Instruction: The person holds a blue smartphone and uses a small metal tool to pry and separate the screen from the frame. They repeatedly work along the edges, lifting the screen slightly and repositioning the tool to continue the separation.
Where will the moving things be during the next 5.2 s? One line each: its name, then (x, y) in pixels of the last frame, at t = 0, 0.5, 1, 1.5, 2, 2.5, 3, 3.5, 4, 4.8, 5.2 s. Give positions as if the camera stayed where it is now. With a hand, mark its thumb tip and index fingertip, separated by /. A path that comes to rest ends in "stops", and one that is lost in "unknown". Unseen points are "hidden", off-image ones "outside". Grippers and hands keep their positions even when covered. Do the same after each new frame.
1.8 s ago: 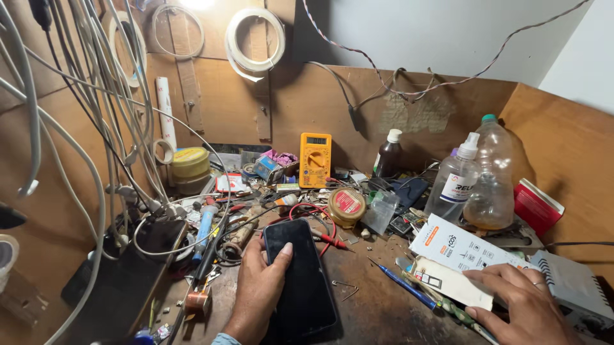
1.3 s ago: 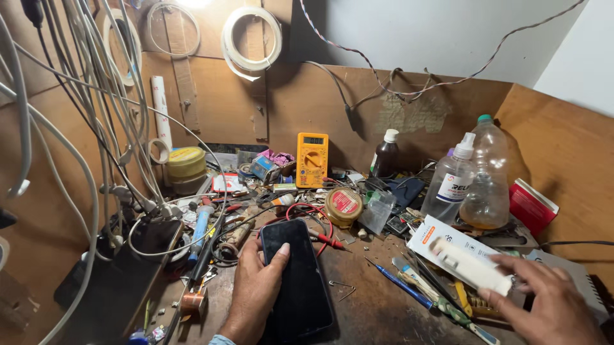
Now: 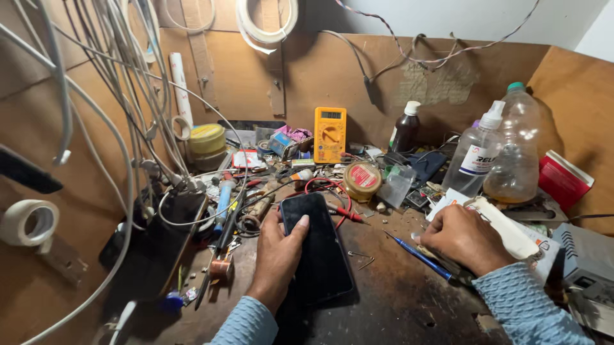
blue smartphone: (318, 248) (315, 243) (325, 250) (331, 255) (344, 251) (345, 258) (345, 256) (333, 261) (347, 261) (343, 231) (346, 232)
small metal pry tool: (428, 251) (449, 242) (456, 197) (384, 245) (402, 217) (352, 200) (348, 199) (351, 197) (353, 194) (393, 190) (389, 195)
left hand: (305, 219)/(300, 216) (300, 214)/(296, 209) (308, 224)/(300, 196) (336, 203)/(303, 201) (342, 199)/(313, 196) (319, 212)/(316, 203) (318, 211)/(315, 203) (319, 216)/(314, 208) (324, 209)/(311, 204) (377, 207)/(331, 170) (380, 208)/(333, 176)
right hand: (417, 242)/(432, 241) (431, 221)/(440, 219) (450, 171)/(453, 170) (364, 247)/(384, 243) (397, 214)/(395, 216) (351, 201)/(353, 205) (345, 197)/(352, 200) (339, 200)/(347, 202) (353, 194)/(357, 195) (395, 191)/(392, 187) (388, 199)/(386, 197)

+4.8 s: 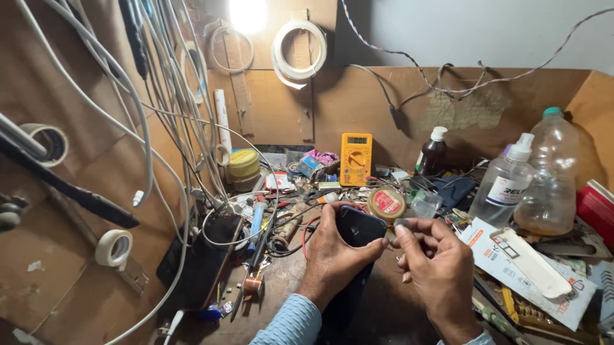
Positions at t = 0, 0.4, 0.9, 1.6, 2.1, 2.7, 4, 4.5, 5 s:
blue smartphone: (355, 261) (358, 262) (356, 262) (353, 263) (352, 265) (352, 264) (371, 264) (383, 273) (386, 274)
small metal pry tool: (399, 227) (396, 231) (393, 230) (393, 237) (391, 234) (389, 232) (423, 248) (416, 252) (417, 252)
left hand: (384, 242)/(347, 206) (387, 242)/(349, 211) (386, 241)/(347, 208) (384, 237)/(343, 208) (384, 237)/(341, 210) (385, 246)/(340, 212) (404, 278)/(366, 199) (413, 291)/(379, 209) (415, 295)/(385, 214)
right hand: (401, 227)/(400, 223) (395, 235)/(394, 232) (393, 232)/(393, 231) (385, 230)/(391, 226) (383, 228)/(387, 227) (391, 230)/(387, 232) (424, 246)/(425, 250) (415, 250)/(418, 257) (416, 254)/(419, 249)

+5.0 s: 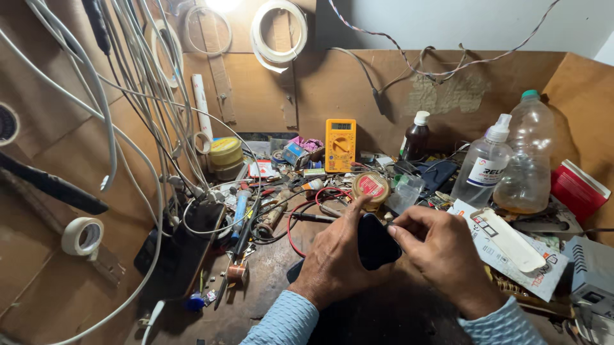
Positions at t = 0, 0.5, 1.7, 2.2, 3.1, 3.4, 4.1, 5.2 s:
blue smartphone: (362, 249) (362, 252) (351, 254) (357, 261) (339, 239) (340, 228) (324, 222) (308, 219)
small metal pry tool: (392, 228) (390, 228) (392, 220) (394, 232) (399, 255) (394, 253) hidden (359, 247)
left hand: (389, 268)/(361, 191) (390, 272)/(367, 200) (382, 269)/(353, 199) (379, 261)/(333, 210) (314, 241)/(312, 252) (315, 236)/(316, 230) (326, 202)/(318, 193) (306, 196)/(300, 196)
right hand: (391, 229)/(395, 225) (388, 226)/(393, 234) (395, 227)/(398, 234) (385, 243)/(398, 248) (368, 248)/(372, 258) (366, 246)/(368, 251) (368, 238)/(367, 244) (360, 224)/(360, 220)

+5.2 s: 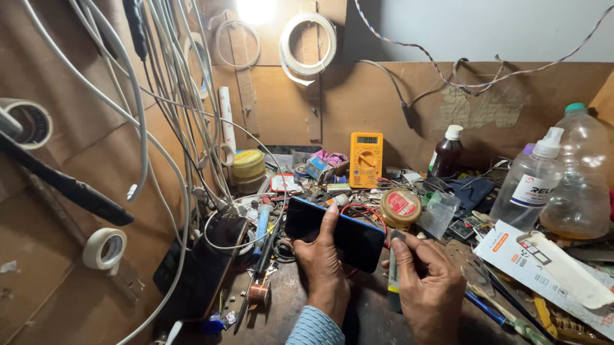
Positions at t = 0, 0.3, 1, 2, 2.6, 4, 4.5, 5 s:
small metal pry tool: (395, 268) (393, 241) (392, 244) (399, 252) (414, 279) (401, 259) stops
left hand: (334, 209)/(326, 209) (334, 207)/(323, 210) (338, 211)/(315, 210) (350, 215)/(317, 219) (350, 220)/(320, 225) (355, 220)/(324, 223) (355, 220)/(324, 223) (361, 221)/(327, 223)
right hand: (396, 242)/(395, 237) (395, 241)/(395, 232) (391, 248)/(393, 246) (396, 251)/(405, 257) (401, 258)/(402, 255) (403, 265)/(404, 258) (403, 264)/(405, 256) (404, 269)/(404, 257)

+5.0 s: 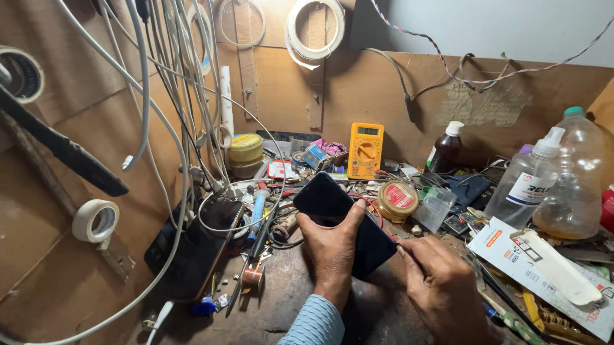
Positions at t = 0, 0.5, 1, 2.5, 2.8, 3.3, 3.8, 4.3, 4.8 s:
blue smartphone: (344, 224) (341, 225) (347, 223) (343, 225) (345, 226) (351, 227) (385, 239) (370, 199) (349, 193)
small metal pry tool: (400, 243) (393, 241) (426, 235) (397, 237) (401, 238) (428, 246) (437, 242) (447, 238) (403, 213)
left hand: (362, 205)/(327, 206) (359, 202)/(319, 205) (359, 199)/(329, 201) (337, 197)/(340, 193) (338, 197)/(341, 194) (347, 200)/(345, 199) (370, 211)/(386, 224) (360, 189)/(359, 178) (335, 179)/(344, 172)
right hand: (403, 254)/(403, 242) (398, 260)/(397, 243) (428, 238)/(425, 234) (397, 241)/(400, 243) (401, 240)/(403, 242) (402, 241)/(411, 238) (442, 285)/(428, 246) (454, 208)/(444, 209) (405, 217)/(403, 211)

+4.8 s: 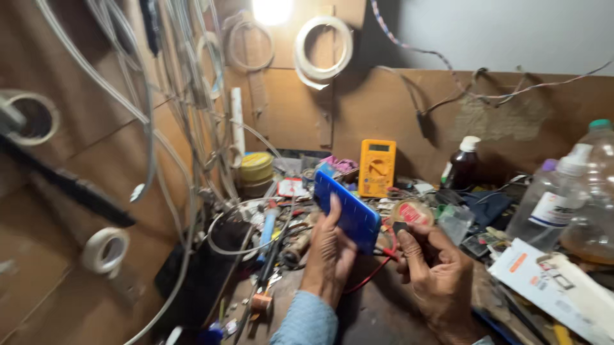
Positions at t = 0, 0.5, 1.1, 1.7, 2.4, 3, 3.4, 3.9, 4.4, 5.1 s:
blue smartphone: (347, 212) (348, 224) (348, 225) (350, 229) (346, 224) (349, 232) (346, 240) stops
small metal pry tool: (400, 233) (380, 250) (378, 249) (373, 253) (380, 257) (395, 254) (377, 247) (366, 248) (355, 250) (361, 232)
left hand: (332, 198)/(342, 190) (334, 198)/(349, 207) (335, 196)/(356, 206) (338, 201)/(358, 215) (342, 204)/(351, 210) (348, 211)/(344, 205) (324, 206)/(345, 213) (325, 208)/(342, 213) (329, 208)/(345, 214) (328, 208)/(347, 215)
right hand: (402, 237)/(401, 230) (384, 251)/(385, 234) (380, 255)/(380, 238) (377, 262)/(371, 251) (383, 270)/(388, 258) (400, 258)/(397, 250) (383, 251)/(379, 246) (370, 248)/(368, 248) (357, 249)/(361, 257) (363, 229)/(367, 234)

